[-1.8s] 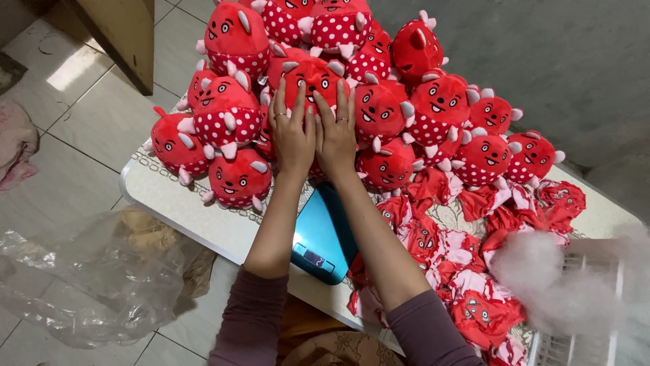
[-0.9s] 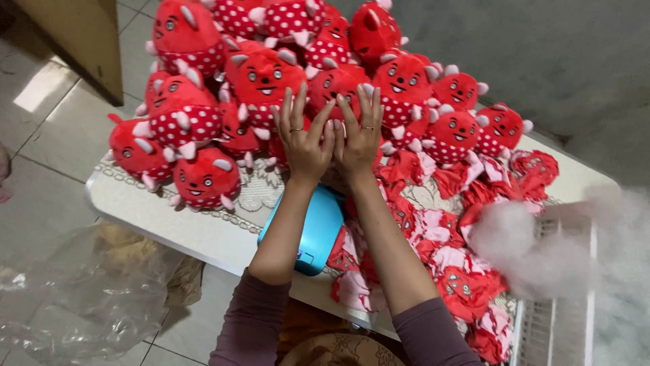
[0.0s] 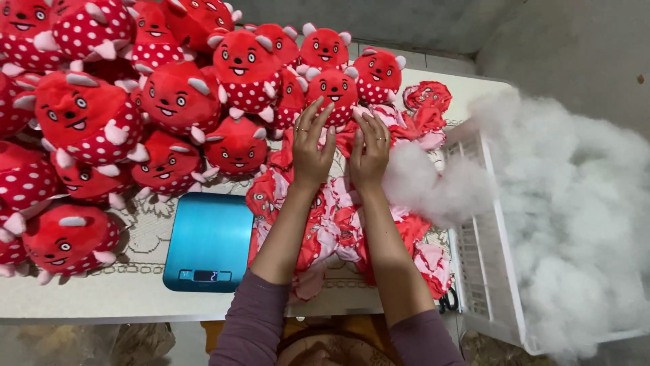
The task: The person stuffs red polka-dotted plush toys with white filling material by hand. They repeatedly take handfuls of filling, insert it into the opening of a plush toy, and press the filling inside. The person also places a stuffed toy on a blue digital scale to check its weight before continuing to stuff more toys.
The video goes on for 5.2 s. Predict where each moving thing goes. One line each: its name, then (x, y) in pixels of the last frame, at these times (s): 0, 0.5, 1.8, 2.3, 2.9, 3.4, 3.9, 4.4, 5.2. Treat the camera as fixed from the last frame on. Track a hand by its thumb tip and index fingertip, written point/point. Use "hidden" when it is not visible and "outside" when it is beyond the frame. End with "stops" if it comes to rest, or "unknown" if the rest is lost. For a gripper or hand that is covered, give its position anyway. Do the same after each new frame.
unstuffed red and pink plush toy skin: hidden (358, 150) (355, 154) (360, 157) (356, 160) (355, 158) (360, 159) (359, 167) (353, 162)
left hand: (331, 126)/(332, 105) (340, 148)/(346, 132) (337, 154)/(331, 150) (362, 177)/(341, 150) (337, 167)/(333, 160) (341, 162)/(339, 161) (357, 178)/(359, 168) (345, 159)/(345, 161) (333, 154)/(335, 167)
right hand: (359, 131)/(355, 115) (356, 170)/(344, 166) (347, 171)/(373, 146) (375, 170)/(379, 159) (379, 165)/(382, 162) (349, 168)/(359, 161) (370, 168)/(375, 160) (384, 169)/(385, 160) (373, 165)/(374, 162)

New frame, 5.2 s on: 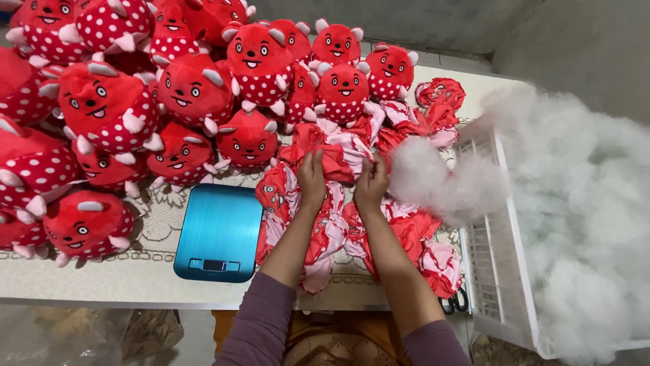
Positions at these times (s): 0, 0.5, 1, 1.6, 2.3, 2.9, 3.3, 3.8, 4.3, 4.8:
unstuffed red and pink plush toy skin: (342, 159) (351, 156) (345, 153) (345, 158) (337, 160) (346, 170) (351, 169) (358, 171) (337, 172) (334, 174)
left hand: (320, 152)/(324, 165) (333, 171)/(326, 144) (330, 157)/(327, 144) (345, 171)/(342, 153) (321, 157)/(322, 156) (333, 171)/(327, 143) (348, 181)/(342, 147) (367, 196)/(351, 152) (324, 165)/(334, 160) (329, 165)/(329, 162)
right hand: (363, 159)/(365, 156) (381, 161)/(387, 149) (343, 161)/(343, 151) (355, 161)/(355, 157) (335, 171)/(329, 154) (352, 167)/(349, 163) (349, 169)/(360, 162) (368, 175)/(373, 167) (349, 177)/(341, 161) (334, 178)/(340, 173)

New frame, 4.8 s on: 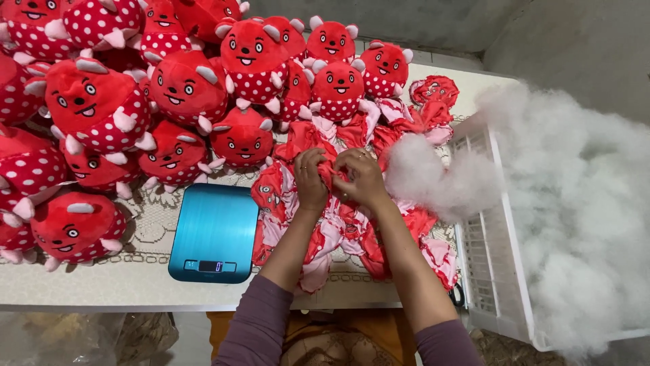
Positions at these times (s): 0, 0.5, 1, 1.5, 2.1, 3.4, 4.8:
unstuffed red and pink plush toy skin: (330, 172) (342, 167) (334, 163) (338, 161) (333, 157) (334, 162) (335, 162)
left hand: (325, 162)/(325, 159) (338, 161)/(341, 156) (334, 157)/(329, 158) (332, 156)/(339, 145) (326, 140)/(327, 134) (325, 156)/(325, 154) (332, 162)/(331, 158)
right hand: (330, 175)/(336, 170) (349, 158)/(353, 158) (342, 160)/(345, 159) (336, 162)/(344, 150) (334, 165)/(336, 150) (332, 171)/(339, 157) (341, 161)/(345, 163)

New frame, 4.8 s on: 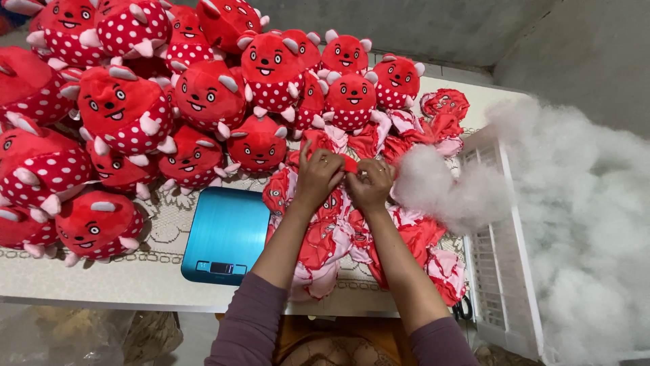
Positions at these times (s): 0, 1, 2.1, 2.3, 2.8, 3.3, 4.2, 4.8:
right hand: (352, 169)/(356, 171) (352, 167)/(360, 165) (365, 164)/(368, 164) (367, 165)/(370, 164) (365, 164)/(372, 165) (362, 165)/(363, 166) (359, 169)/(358, 156) (357, 170)/(363, 169)

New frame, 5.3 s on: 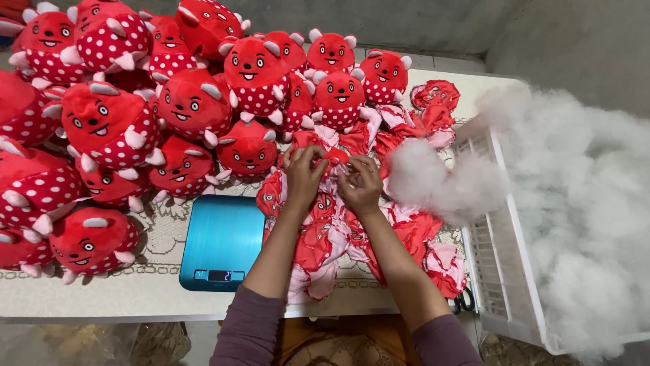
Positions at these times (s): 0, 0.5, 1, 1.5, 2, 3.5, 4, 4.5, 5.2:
left hand: (328, 160)/(323, 156) (333, 163)/(328, 162) (329, 170)/(328, 166) (343, 176)/(336, 163) (341, 172)/(335, 163) (333, 158)/(328, 153) (334, 168)/(328, 163) (333, 162)/(325, 159) (341, 165)/(333, 155)
right hand: (337, 170)/(347, 160) (345, 169)/(348, 165) (345, 164)/(348, 165) (353, 160)/(356, 158) (352, 162)/(357, 162) (336, 165)/(340, 142) (338, 165)/(333, 159) (353, 152)/(347, 157) (345, 157)/(350, 149)

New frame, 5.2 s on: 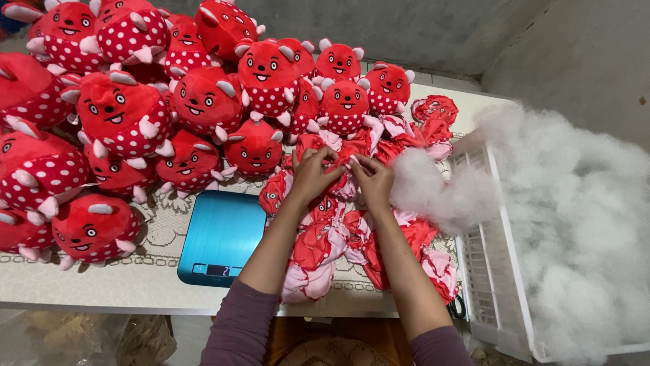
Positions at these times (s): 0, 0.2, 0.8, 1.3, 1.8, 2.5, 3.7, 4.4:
left hand: (346, 169)/(338, 159) (346, 172)/(338, 160) (347, 163)/(341, 149) (341, 166)/(336, 158) (345, 171)/(343, 162) (336, 157)/(333, 156) (340, 164)/(337, 164) (337, 171)/(329, 164)

